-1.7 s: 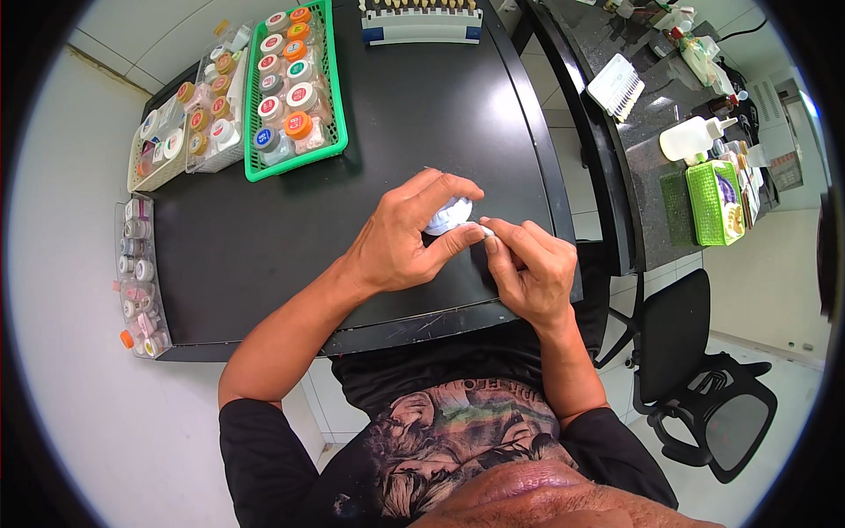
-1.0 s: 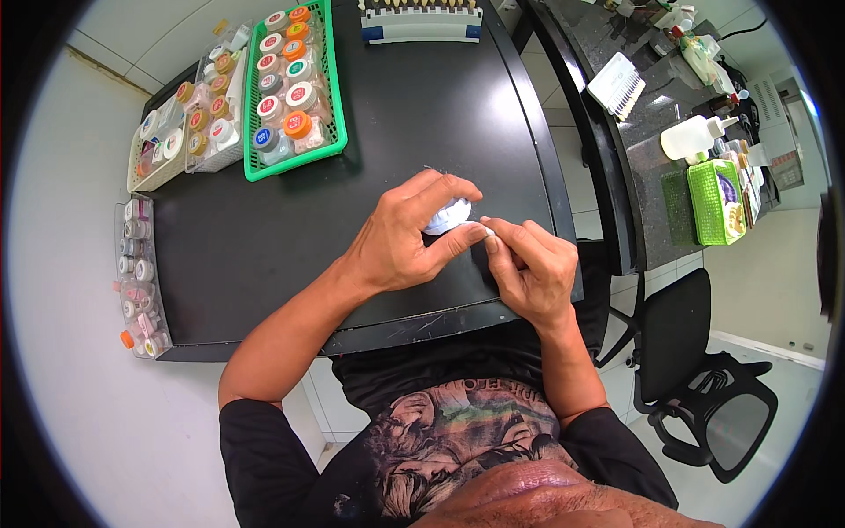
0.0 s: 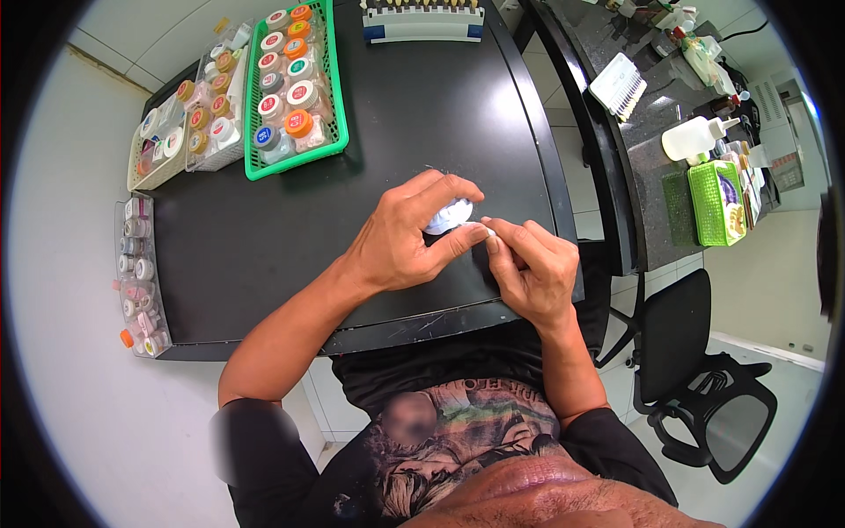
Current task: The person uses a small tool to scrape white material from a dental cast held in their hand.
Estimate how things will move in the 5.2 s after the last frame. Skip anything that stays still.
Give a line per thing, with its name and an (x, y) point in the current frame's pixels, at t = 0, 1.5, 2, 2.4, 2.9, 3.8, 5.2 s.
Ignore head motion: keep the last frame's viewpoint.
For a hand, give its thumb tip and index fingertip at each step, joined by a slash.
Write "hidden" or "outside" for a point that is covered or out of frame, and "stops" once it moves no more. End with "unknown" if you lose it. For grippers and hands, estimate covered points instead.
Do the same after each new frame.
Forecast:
pale blue-white dental cast: (449, 215) (449, 220) (449, 218) (448, 219) (449, 218) (423, 175) (407, 164)
small metal carving knife: (490, 232) hidden (489, 234) (490, 230) (490, 234) (495, 204) (478, 126)
left hand: (478, 232)/(474, 198) (479, 236)/(475, 206) (480, 236)/(475, 204) (479, 236)/(473, 208) (478, 238)/(474, 206) (443, 209)/(448, 149) (444, 180)/(425, 135)

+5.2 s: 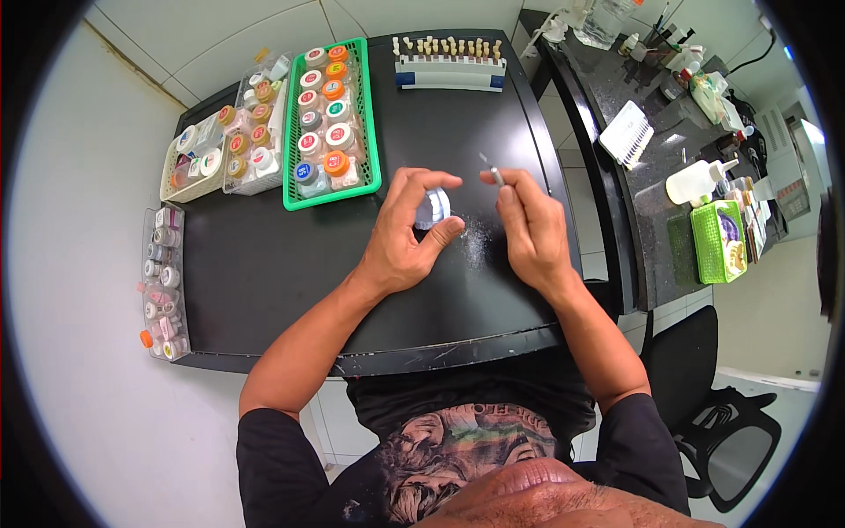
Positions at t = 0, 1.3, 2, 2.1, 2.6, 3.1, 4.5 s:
pale blue-white dental cast: (432, 207) (468, 228) (469, 249) stops
small metal carving knife: (496, 176) (522, 260) (505, 268) (502, 272) stops
left hand: (464, 224)/(449, 181) (479, 248)/(486, 208) (491, 274)/(476, 241) (490, 276)/(478, 242) (488, 278)/(480, 241) (490, 275)/(469, 248) (478, 280)/(465, 243)
right hand: (499, 191)/(490, 182) (522, 265)/(523, 256) (506, 276)/(506, 258) (505, 281)/(504, 261) stops

